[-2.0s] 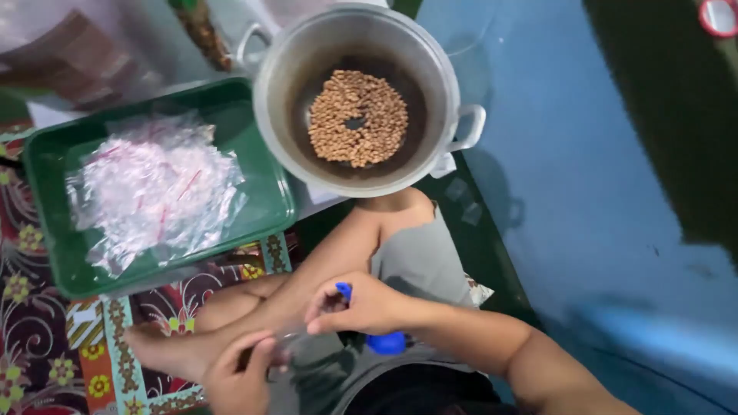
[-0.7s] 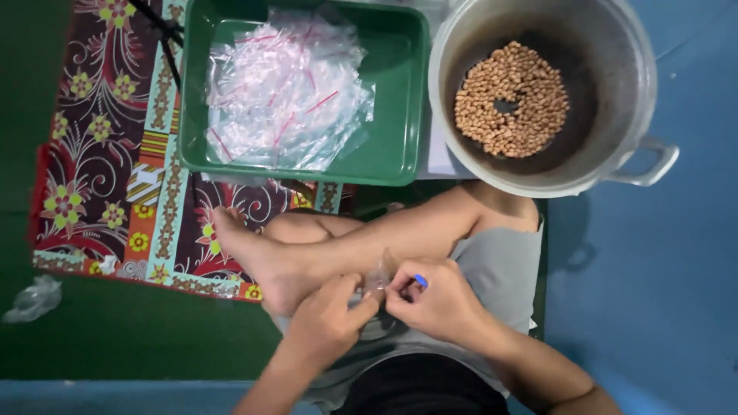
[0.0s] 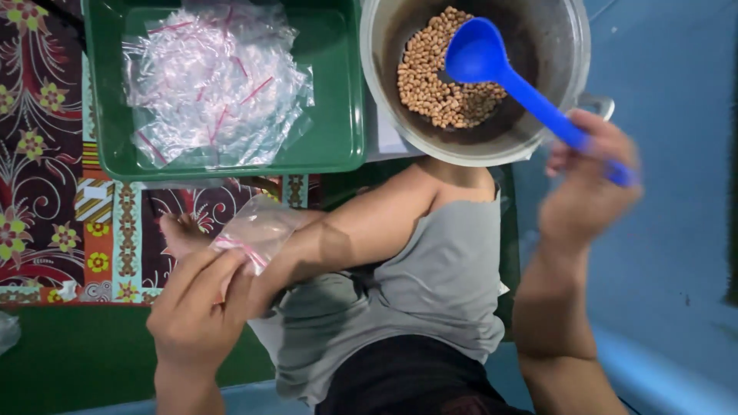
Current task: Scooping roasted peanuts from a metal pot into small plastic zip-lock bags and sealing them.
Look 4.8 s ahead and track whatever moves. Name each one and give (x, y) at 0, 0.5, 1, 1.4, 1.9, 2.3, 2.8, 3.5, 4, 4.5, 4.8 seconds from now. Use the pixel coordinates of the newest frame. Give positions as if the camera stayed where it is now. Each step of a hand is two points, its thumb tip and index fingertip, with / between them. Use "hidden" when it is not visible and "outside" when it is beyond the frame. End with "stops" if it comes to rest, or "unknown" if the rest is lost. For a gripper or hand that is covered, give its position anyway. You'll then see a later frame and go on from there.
blue plastic ladle: (525, 95) (463, 114) (492, 96) (495, 94) (333, 131) (385, 201) (377, 275) (401, 265) (395, 264) (380, 271) (367, 275)
small clear zip-lock bag: (256, 233) (275, 227) (281, 204) (268, 161) (278, 112) (267, 202) (325, 276) (352, 274) (345, 272) (327, 274) (324, 277)
left hand: (242, 264)/(236, 252) (269, 246)/(265, 237) (279, 227)/(275, 208) (275, 169)/(270, 171) (290, 125)/(267, 127) (271, 202)/(261, 188) (330, 288)/(329, 281) (339, 278)/(342, 271) (335, 280)/(342, 274) (317, 277)/(321, 267) (318, 284)/(322, 281)
right hand: (599, 146)/(589, 140) (499, 143)/(494, 131) (526, 140)/(523, 126) (555, 131)/(538, 119) (384, 196)/(386, 176) (538, 252)/(474, 229) (341, 292)/(338, 285) (357, 281)/(356, 273) (352, 277)/(351, 273) (342, 284)/(336, 280) (331, 290)/(328, 287)

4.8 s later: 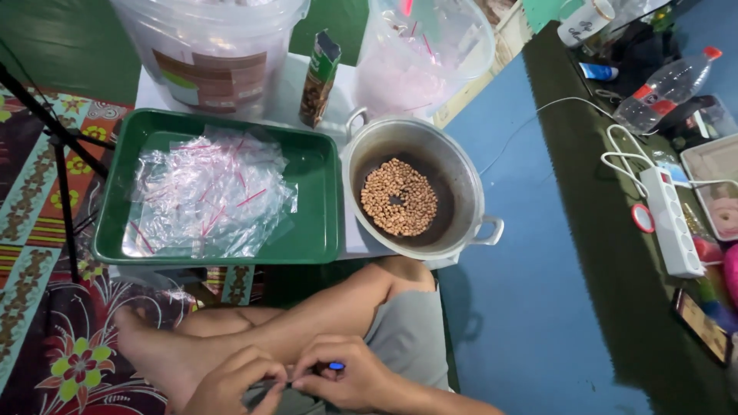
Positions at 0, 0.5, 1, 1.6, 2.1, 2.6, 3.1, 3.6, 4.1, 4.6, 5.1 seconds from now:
blue plastic ladle: (334, 367) (328, 376) (431, 286) (349, 116) (320, 334) (311, 336) (315, 352) (349, 365) (329, 367) (323, 365) (320, 362)
small clear zip-lock bag: (288, 378) (282, 388) (518, 227) hidden hidden hidden hidden hidden hidden hidden hidden
small clear zip-lock bag: hidden hidden hidden hidden hidden hidden (139, 250) (230, 341) (297, 325) stops
left hand: (275, 395)/(281, 388) (268, 404)/(272, 400) (275, 319)/(266, 327) (271, 314)/(261, 320) (230, 315)/(228, 315) (200, 253)/(173, 260) (188, 249)/(184, 250) (239, 330)/(229, 321) (283, 321)/(284, 315) (289, 320)/(287, 314) (297, 325)/(291, 326)
right hand: (300, 385)/(298, 380) (293, 403)/(298, 397) (522, 255)/(514, 249) (327, 109)/(318, 80) (395, 302)/(356, 307) (383, 283)/(352, 309) (380, 295)/(347, 325) (337, 310)/(330, 310) (308, 319)/(309, 309) (299, 322)/(304, 311) (288, 327)/(297, 316)

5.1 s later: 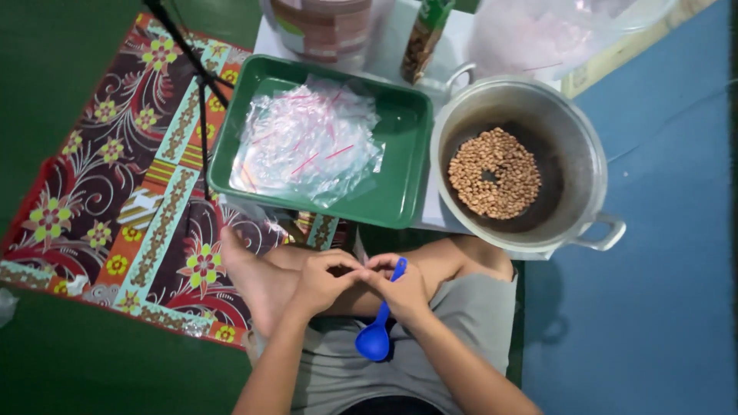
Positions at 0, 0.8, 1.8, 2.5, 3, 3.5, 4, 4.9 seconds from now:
blue plastic ladle: (382, 314) (384, 312) (502, 230) (501, 204) (525, 196) (534, 192) (417, 190) (424, 295)
small clear zip-lock bag: (362, 270) (357, 263) (317, 227) (299, 231) (294, 236) (364, 183) (370, 163) (376, 291)
left hand: (366, 273)/(361, 273) (345, 280)/(348, 274) (315, 238)/(316, 229) (294, 228)/(296, 221) (293, 247)/(291, 239) (372, 185)/(368, 181) (376, 173)/(358, 168) (369, 304)/(376, 278)
right hand: (358, 273)/(369, 265) (368, 275)/(369, 274) (605, 273)/(563, 246) (541, 219)/(530, 215) (561, 224)/(549, 214) (587, 228)/(566, 213) (439, 250)/(440, 231) (389, 299)/(386, 291)

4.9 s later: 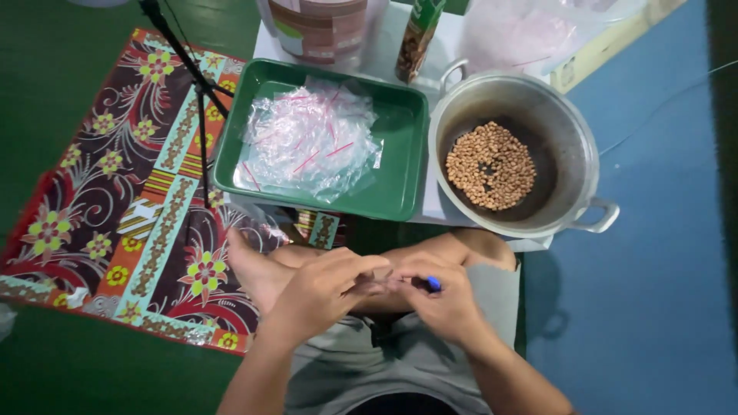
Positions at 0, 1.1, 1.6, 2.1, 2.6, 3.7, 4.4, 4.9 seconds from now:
blue plastic ladle: (429, 284) (605, 91) (427, 236) (390, 314) (385, 304) (407, 295) (425, 304) (380, 305)
green almond snack packet: (417, 39) (417, 39) (417, 39) (417, 39) (417, 39) (455, 29) (391, 285) (353, 290)
left hand: (377, 291)/(383, 265) (339, 257)/(333, 250) (343, 253)/(334, 248) (347, 263)/(343, 257) (340, 267)/(337, 264) (436, 29)/(428, 26) (337, 229)/(330, 233) (345, 321)/(341, 309)
right hand: (396, 289)/(392, 281) (701, 120)/(699, 86) (444, 172)/(408, 167) (407, 252)/(388, 276) (461, 248)/(431, 278) (422, 255)/(415, 279) (406, 276)/(397, 284) (354, 333)/(358, 274)

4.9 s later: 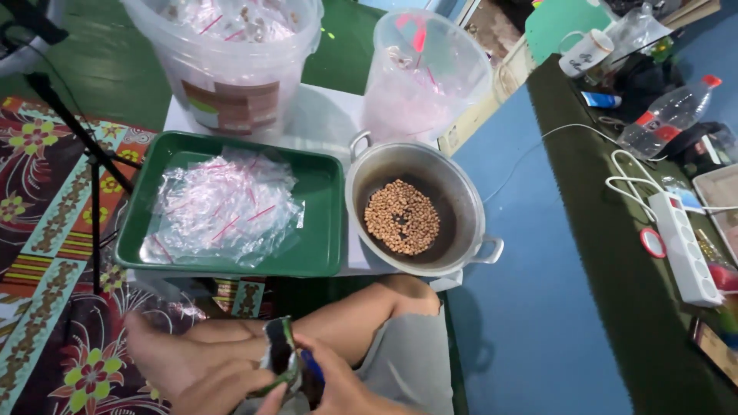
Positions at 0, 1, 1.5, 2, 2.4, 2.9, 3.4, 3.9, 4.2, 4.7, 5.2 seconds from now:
blue plastic ladle: (314, 369) (394, 379) (403, 353) (399, 351) (401, 346) (399, 350) (378, 341) (373, 340) (372, 354) (438, 341) (435, 340)
green almond snack packet: (284, 357) (269, 393) (274, 379) (283, 378) (292, 379) (302, 380) (327, 339) (329, 344) (332, 367) (327, 374) (328, 378)
right hand: (289, 407)/(287, 340) (323, 407)/(303, 360) (330, 394)/(308, 341) (334, 391)/(313, 343) (343, 388)/(315, 344) (344, 396)/(315, 346) (351, 381)/(328, 323) (361, 383)/(339, 328) (357, 401)/(334, 343) (370, 386)/(349, 337) (372, 386)/(342, 347)

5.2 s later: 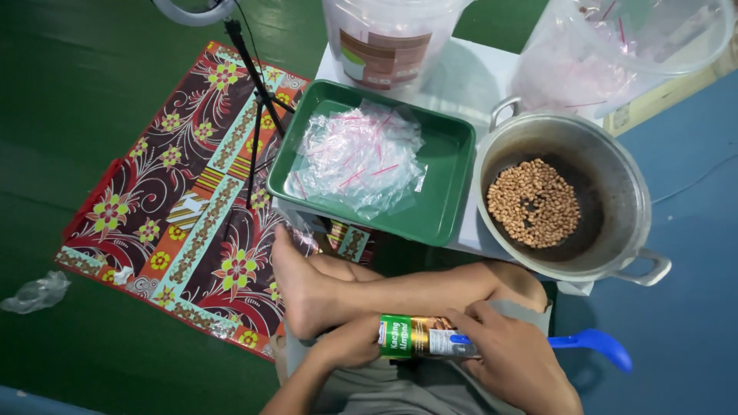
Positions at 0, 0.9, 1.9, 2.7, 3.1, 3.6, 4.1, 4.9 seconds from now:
blue plastic ladle: (553, 342) (545, 345) (461, 333) (447, 358) (435, 360) (440, 363) (419, 352) (416, 354)
small clear zip-lock bag: hidden hidden hidden hidden hidden (364, 187) (386, 321) (381, 321)
green almond snack packet: (427, 337) (411, 324) (420, 169) (454, 104) stops
left hand: (380, 347)/(399, 340) (337, 319)/(346, 317) (411, 139)/(398, 155) (421, 126)/(423, 118) (369, 183)/(368, 172) (370, 193)/(368, 192) (388, 330)/(380, 326) (378, 325)/(378, 321)
right hand: (468, 360)/(446, 313) (447, 364)/(434, 304) (424, 310)/(439, 274) (435, 317)/(423, 306) (426, 319)/(418, 310) (438, 323)/(435, 314) (401, 324)/(402, 315) (392, 320)/(389, 313)

